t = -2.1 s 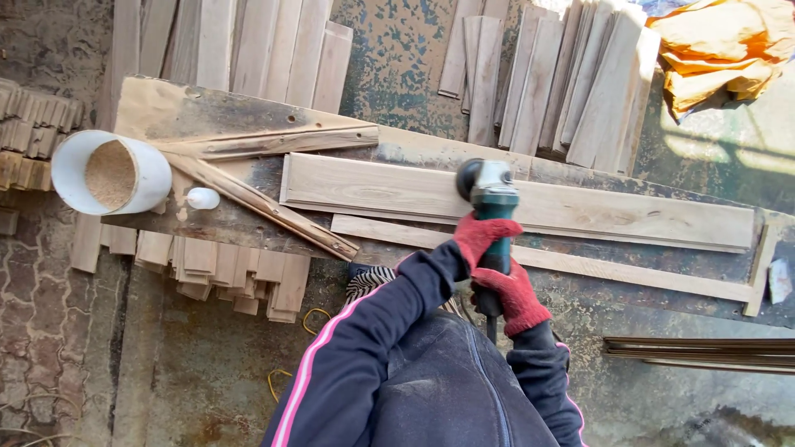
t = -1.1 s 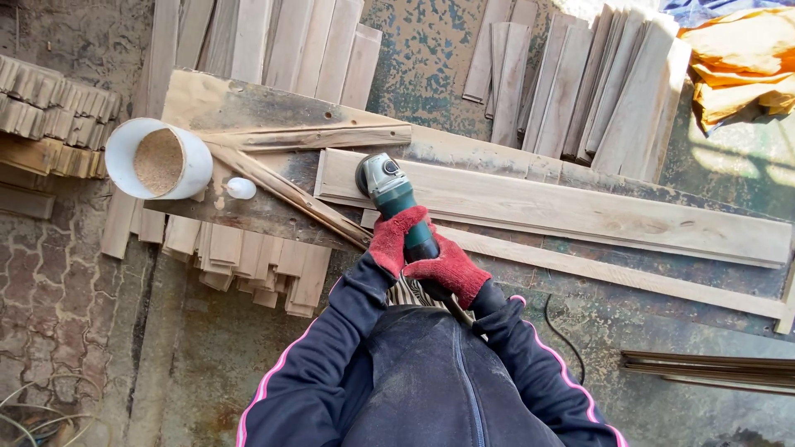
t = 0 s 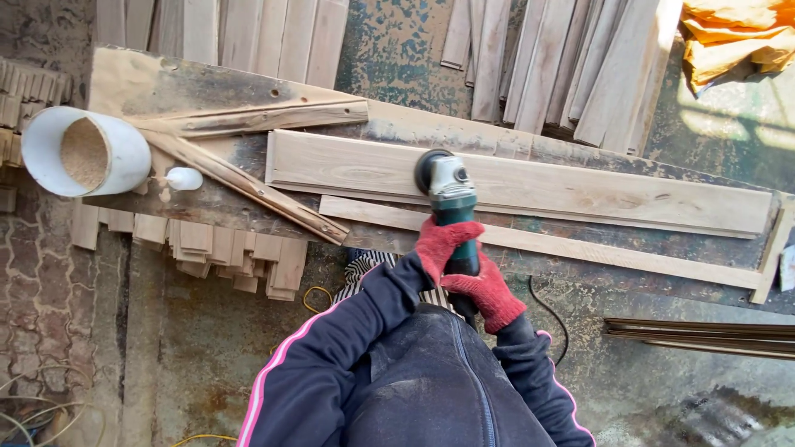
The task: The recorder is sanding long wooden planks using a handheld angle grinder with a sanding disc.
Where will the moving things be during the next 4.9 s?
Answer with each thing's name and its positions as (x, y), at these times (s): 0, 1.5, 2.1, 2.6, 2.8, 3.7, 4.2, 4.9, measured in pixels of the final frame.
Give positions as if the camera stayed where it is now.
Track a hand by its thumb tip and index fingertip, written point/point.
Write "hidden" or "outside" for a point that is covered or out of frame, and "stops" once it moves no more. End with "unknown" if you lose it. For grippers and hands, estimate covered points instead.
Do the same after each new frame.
teal angle grinder: (453, 211) (487, 222) (371, 201) (476, 219) (484, 224) (550, 226) (514, 235) (487, 233)
left hand: (482, 228)/(465, 217) (510, 241)/(494, 222) (402, 204)/(389, 200) (500, 237)/(484, 219) (510, 246)/(491, 226) (562, 236)/(543, 220) (534, 248)/(515, 234) (507, 243)/(488, 231)
right hand: (439, 282)/(455, 264) (451, 286)/(467, 275) (367, 275)/(386, 253) (445, 283)/(461, 273) (455, 286)/(472, 276) (526, 277)/(534, 275) (504, 291)/(514, 281) (471, 289)/(482, 282)

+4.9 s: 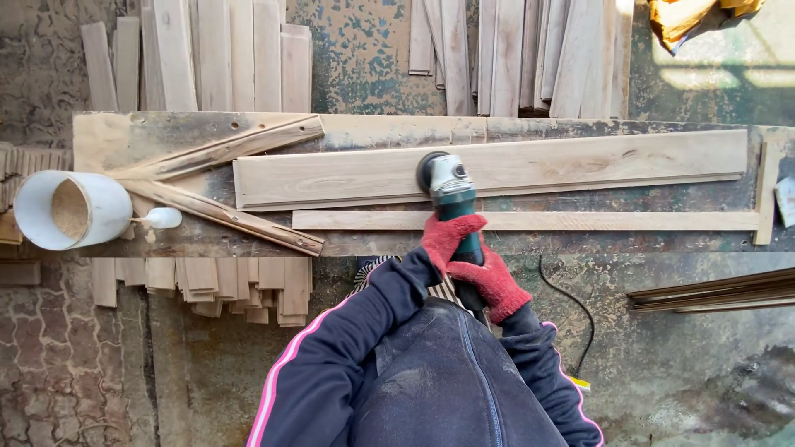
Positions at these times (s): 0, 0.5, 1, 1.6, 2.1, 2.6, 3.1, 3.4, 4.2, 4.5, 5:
teal angle grinder: (456, 211) (418, 219) (426, 211) (409, 202) (504, 197) (388, 195) (441, 189) (527, 188) (520, 178) (483, 185) (466, 183)
left hand: (479, 218)/(462, 211) (446, 221)/(431, 216) (450, 217)/(439, 208) (436, 206)/(423, 202) (532, 218)/(509, 204) (416, 198)/(405, 196) (464, 193)/(449, 189) (552, 200)/(529, 190) (540, 195)/(520, 182) (507, 192)/(487, 183) (486, 187)/(469, 179)
right hand: (446, 267)/(459, 260) (412, 277)/(427, 262) (409, 267)/(425, 256) (400, 264)/(413, 246) (472, 251)/(484, 248) (381, 255)/(396, 237) (432, 242)/(444, 233) (497, 236)/(507, 234) (491, 232)/(501, 227) (473, 239)/(483, 230) (455, 233)/(466, 224)

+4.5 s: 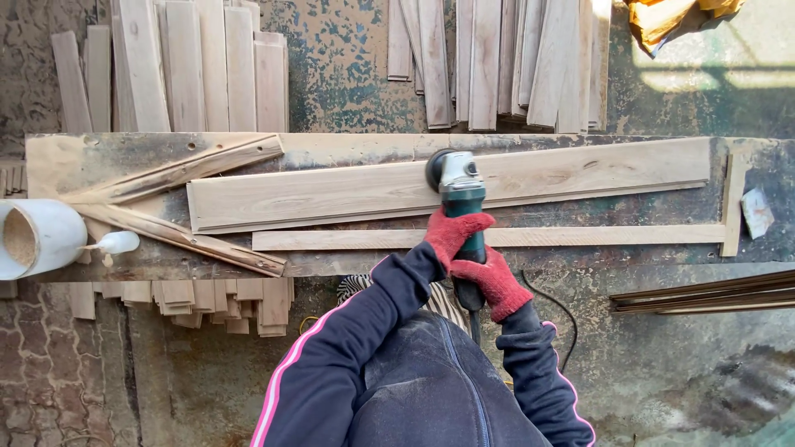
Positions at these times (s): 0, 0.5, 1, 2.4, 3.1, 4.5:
teal angle grinder: (462, 209) (445, 207) (500, 204) (338, 234) (274, 227) (614, 398)
long wide wooden plank: (451, 185) (451, 185) (451, 185) (451, 185) (451, 185) (468, 167)
left hand: (487, 215)/(469, 204) (467, 210)/(450, 199) (525, 216)/(504, 202) (367, 233)/(355, 226) (309, 225)/(307, 221) (442, 183)/(434, 153)
right hand: (449, 267)/(461, 257) (429, 263)/(442, 252) (469, 261)/(480, 255) (328, 303)/(345, 282) (265, 299)/(286, 272) (560, 415)/(578, 372)

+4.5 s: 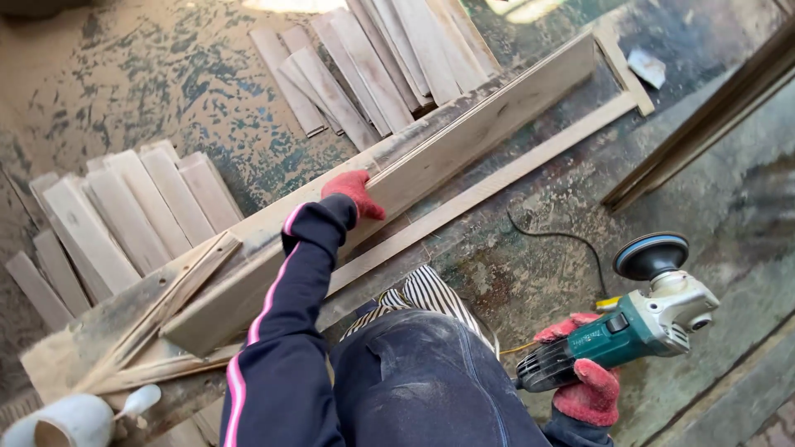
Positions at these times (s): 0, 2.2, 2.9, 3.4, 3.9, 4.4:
teal angle grinder: (621, 329) (676, 254) (701, 265) (685, 277) (586, 273) (347, 341)
long wide wooden plank: (397, 189) (408, 196) (354, 231) (363, 232) (385, 220) (385, 220)
left hand: (385, 214)/(365, 192) (407, 200)/(402, 202) (384, 213)/(383, 226) (391, 200)/(358, 186) (499, 254)/(485, 227) (363, 365)/(367, 337)
right hand: (584, 371)/(582, 321) (667, 305)/(636, 262) (686, 304)/(656, 263) (671, 313)/(645, 275) (583, 313)/(556, 279) (373, 407)/(363, 384)

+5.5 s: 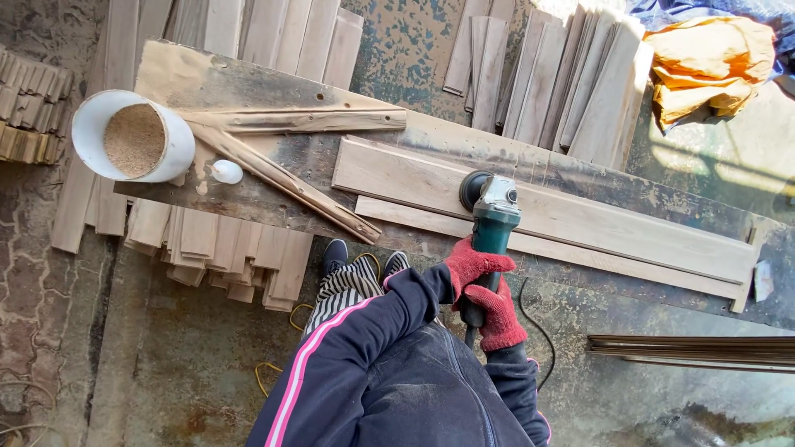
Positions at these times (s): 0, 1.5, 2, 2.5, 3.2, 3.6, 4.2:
teal angle grinder: (491, 231) (395, 202) (398, 203) (479, 223) (420, 196) (383, 197) (399, 194)
left hand: (515, 266)/(497, 248) (423, 226)/(412, 216) (425, 226)/(413, 216) (499, 251)/(485, 236) (445, 222)/(432, 209) (412, 215)/(401, 206) (426, 215)/(415, 204)
right hand: (459, 294)/(472, 278) (380, 277)/(390, 253) (382, 277)/(394, 250) (454, 283)/(465, 270) (400, 270)/(414, 250) (374, 270)/(386, 248) (386, 262)/(398, 243)

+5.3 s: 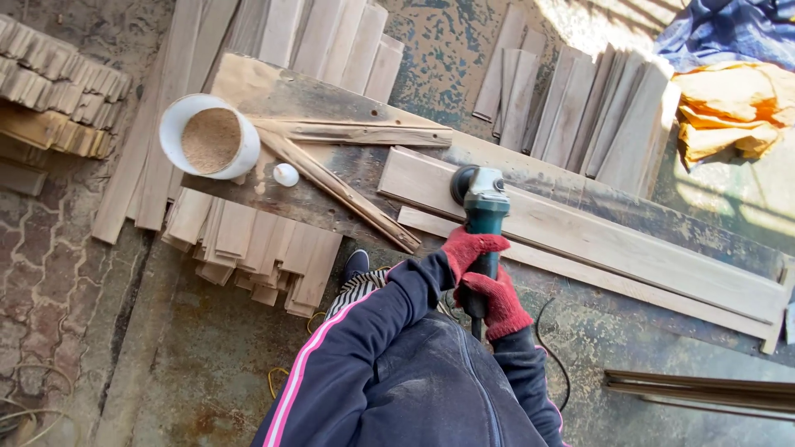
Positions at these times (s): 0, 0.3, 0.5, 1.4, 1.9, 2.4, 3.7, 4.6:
teal angle grinder: (483, 221) (424, 200) (428, 205) (562, 255) (480, 228) (412, 222) (412, 227) (435, 221)
left hand: (501, 243)/(489, 232) (449, 216)/(439, 210) (453, 221)/(442, 214) (571, 280)/(556, 262) (499, 248)/(486, 236) (434, 233)/(429, 229) (438, 237)/(429, 234) (457, 235)/(444, 227)
right hand: (458, 281)/(470, 270) (417, 262)/(428, 249) (420, 265)/(431, 252) (531, 303)/(537, 294) (459, 291)/(468, 275) (406, 287)/(417, 267) (412, 294)/(421, 274) (426, 283)/(437, 269)

